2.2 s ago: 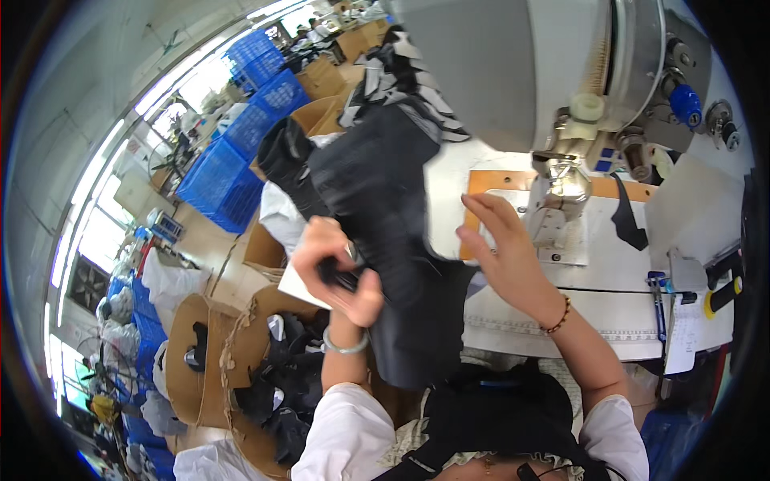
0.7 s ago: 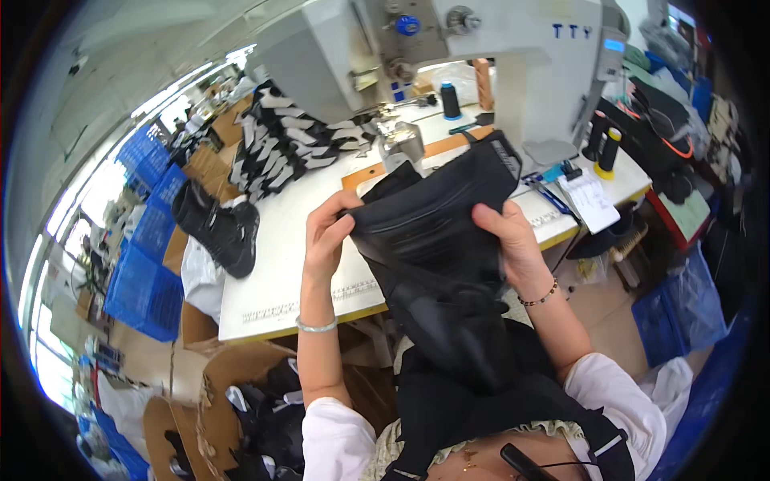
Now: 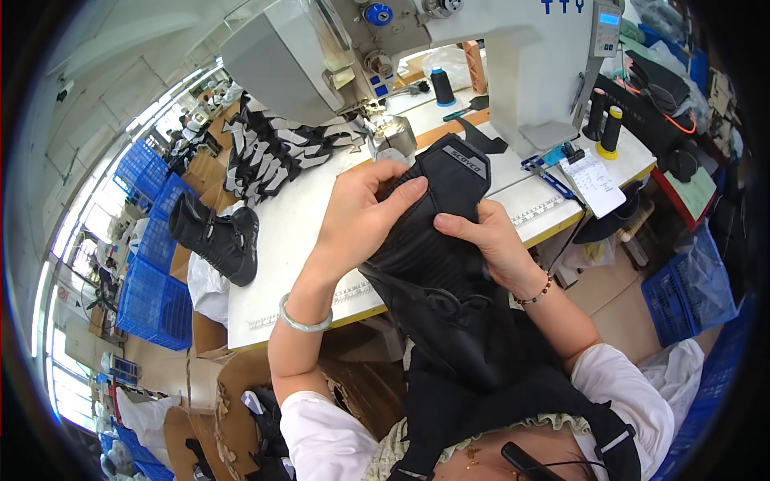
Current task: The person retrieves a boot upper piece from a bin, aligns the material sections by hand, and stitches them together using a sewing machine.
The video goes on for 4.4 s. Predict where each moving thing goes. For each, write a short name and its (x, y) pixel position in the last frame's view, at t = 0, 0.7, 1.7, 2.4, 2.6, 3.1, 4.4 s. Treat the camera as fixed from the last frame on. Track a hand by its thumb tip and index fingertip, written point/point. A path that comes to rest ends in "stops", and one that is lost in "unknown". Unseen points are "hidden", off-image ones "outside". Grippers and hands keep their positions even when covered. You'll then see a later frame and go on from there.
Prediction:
black boot upper: (443, 265) (428, 262) (431, 269) (410, 277) (406, 276) (460, 273) (139, 465)
left hand: (416, 189)/(416, 187) (367, 201)/(380, 205) (415, 198)/(422, 205) (350, 238)/(347, 225) (376, 228)/(364, 219) (371, 172)/(392, 198) (172, 465)/(183, 466)
right hand: (439, 224)/(426, 205) (461, 200)/(443, 199) (460, 207)/(440, 211) (462, 197)/(451, 211) (488, 118)/(467, 119) (455, 125)/(461, 163) (371, 237)/(372, 238)

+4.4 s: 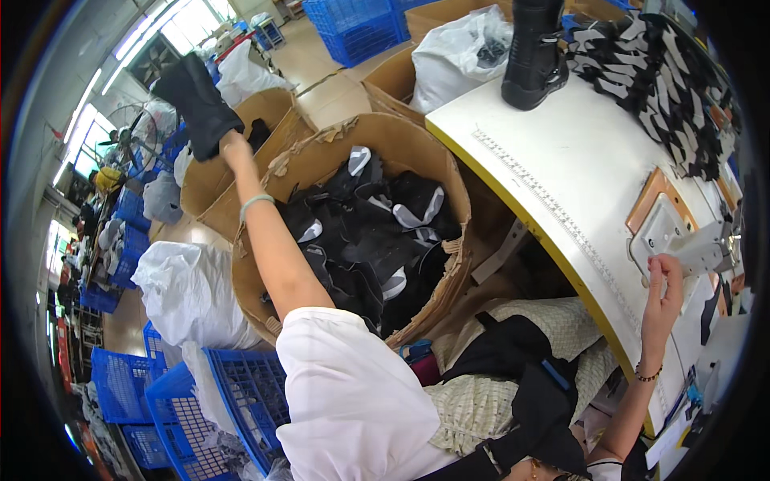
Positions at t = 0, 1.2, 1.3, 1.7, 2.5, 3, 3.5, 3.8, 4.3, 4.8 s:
black boot upper: (367, 234) (373, 237) (365, 233) (359, 198) (641, 187) (634, 224) (636, 254) (606, 266) (611, 274) (594, 267)
left hand: (233, 131)/(242, 140) (388, 266)/(380, 247) (379, 254)/(375, 239) (320, 171)/(314, 154) (590, 194)/(609, 196) (514, 193)/(497, 217) (560, 204)/(571, 205) (536, 228)/(549, 216) (536, 257)/(554, 247) (543, 258)/(566, 246)
right hand: (660, 267)/(657, 265) (621, 268)/(621, 263) (622, 270)/(622, 265) (623, 268)/(623, 263) (647, 219)/(681, 193) (640, 257)/(643, 259) (604, 323)/(594, 299) (595, 328)/(595, 300) (609, 338)/(600, 320) unknown

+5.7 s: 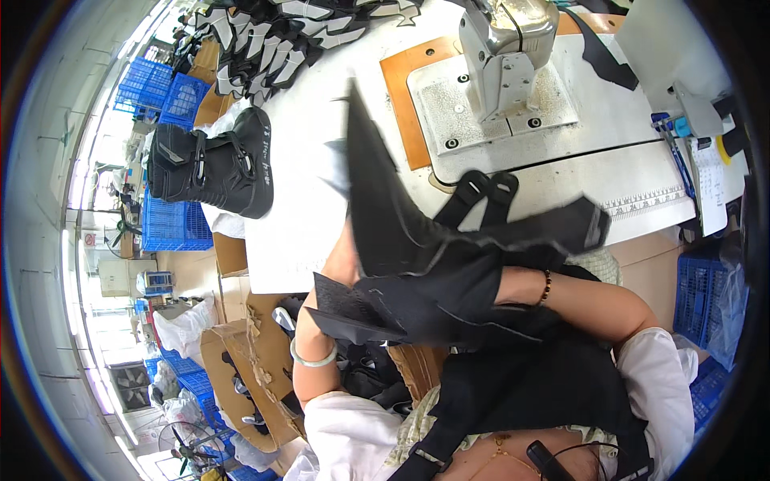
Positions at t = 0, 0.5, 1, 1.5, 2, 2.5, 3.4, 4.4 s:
black boot upper: (427, 265) (426, 244) (446, 239) (441, 247) (449, 236) (457, 232) (415, 216) (329, 217)
left hand: (411, 256)/(410, 198) (361, 261)/(347, 197) (434, 324)/(407, 293) (424, 325)/(402, 302) (398, 276)/(386, 252) (393, 245)/(379, 231) (323, 226)/(324, 215) (243, 193)/(232, 189)
right hand: (425, 294)/(402, 271) (420, 289)/(397, 269) (486, 276)/(463, 259) (452, 275)/(436, 260) (422, 255)/(415, 243) (431, 220)/(425, 217) (462, 265)/(430, 247) (351, 221)/(387, 230)

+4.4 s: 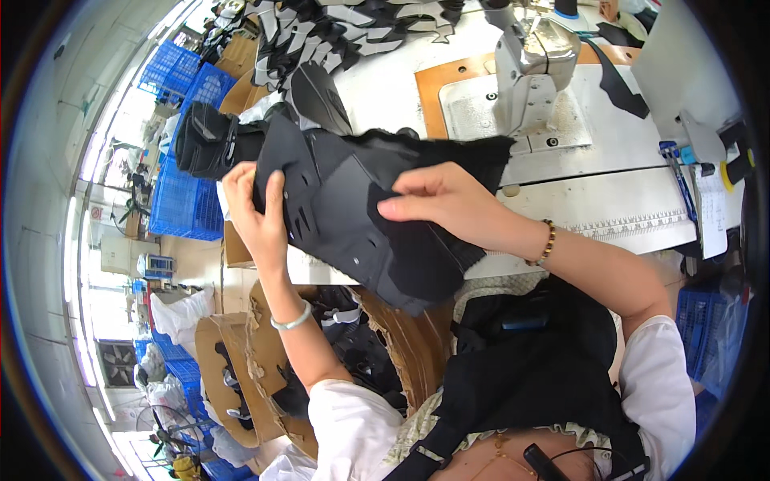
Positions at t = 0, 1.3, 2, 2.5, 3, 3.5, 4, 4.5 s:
black boot upper: (361, 204) (351, 169) (353, 179) (347, 175) (298, 75) (433, 61) (456, 64) (460, 65)
left hand: (277, 173)/(266, 167) (346, 242)/(354, 229) (378, 247)/(372, 234) (351, 227)/(363, 198) (336, 132)/(339, 100) (411, 30)/(407, 15) (425, 36)/(432, 27) (436, 46)/(441, 47)
right hand: (385, 209)/(416, 223) (366, 158)/(379, 166) (368, 166)/(378, 172) (383, 187)/(377, 187) (631, 98)/(613, 96) (527, 49)/(519, 28) (524, 11)/outside (563, 39)/(565, 21)

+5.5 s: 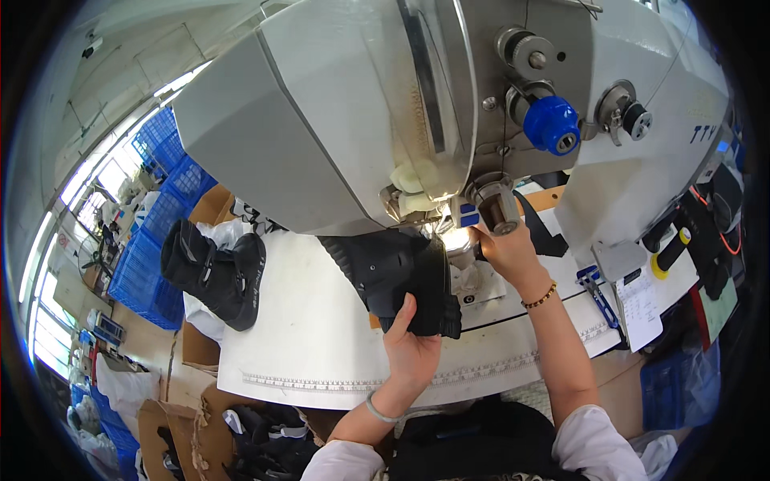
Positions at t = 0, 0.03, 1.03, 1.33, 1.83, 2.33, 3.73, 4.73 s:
left hand: (400, 297)/(411, 280) (399, 298)/(411, 281) (414, 312)/(402, 287) (410, 311)/(400, 285) (392, 297)/(396, 275) (398, 300)/(393, 275) (398, 293)/(389, 273) (402, 295)/(399, 275)
right hand: (474, 231)/(469, 224) (475, 231)/(470, 224) (468, 234)/(461, 222) (475, 237)/(465, 224) (478, 233)/(468, 220) (479, 233)/(474, 224) (435, 301)/(436, 296) (444, 282)/(437, 286)

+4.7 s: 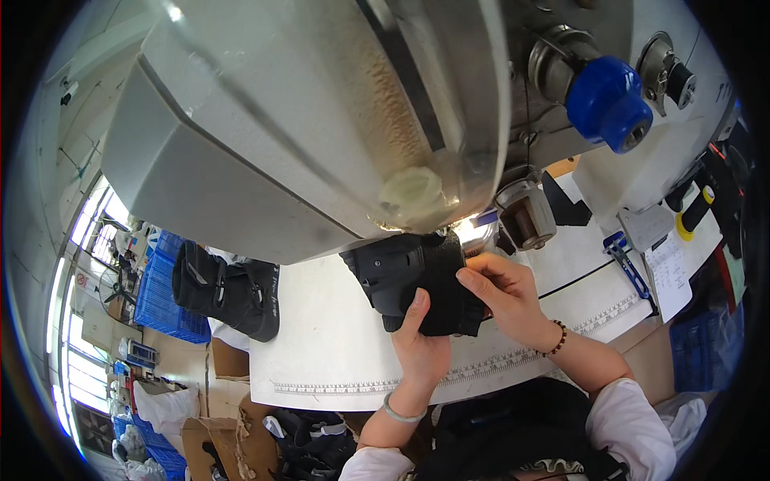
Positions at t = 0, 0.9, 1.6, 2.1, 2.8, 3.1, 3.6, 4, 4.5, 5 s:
black boot upper: (415, 279) (414, 277) (416, 274) (404, 270) (404, 272) (402, 267) (398, 270) (387, 239) (383, 227) (372, 240)
left hand: (421, 292)/(416, 269) (410, 286)/(422, 261) (425, 279)/(421, 253) (447, 301)/(433, 261) (421, 310)/(436, 296) (419, 311)/(440, 292) (413, 317)/(364, 294) (403, 332)/(412, 309) (397, 330)/(401, 321) (401, 320)/(424, 303)
right hand: (464, 276)/(458, 279) (450, 289)/(457, 302) (445, 285)/(439, 288) (461, 273)/(451, 274) (480, 314)/(471, 307) (476, 300)/(479, 303) (478, 294)/(483, 296) (486, 285)/(481, 279) (503, 273)/(507, 281) (475, 310)/(436, 288)

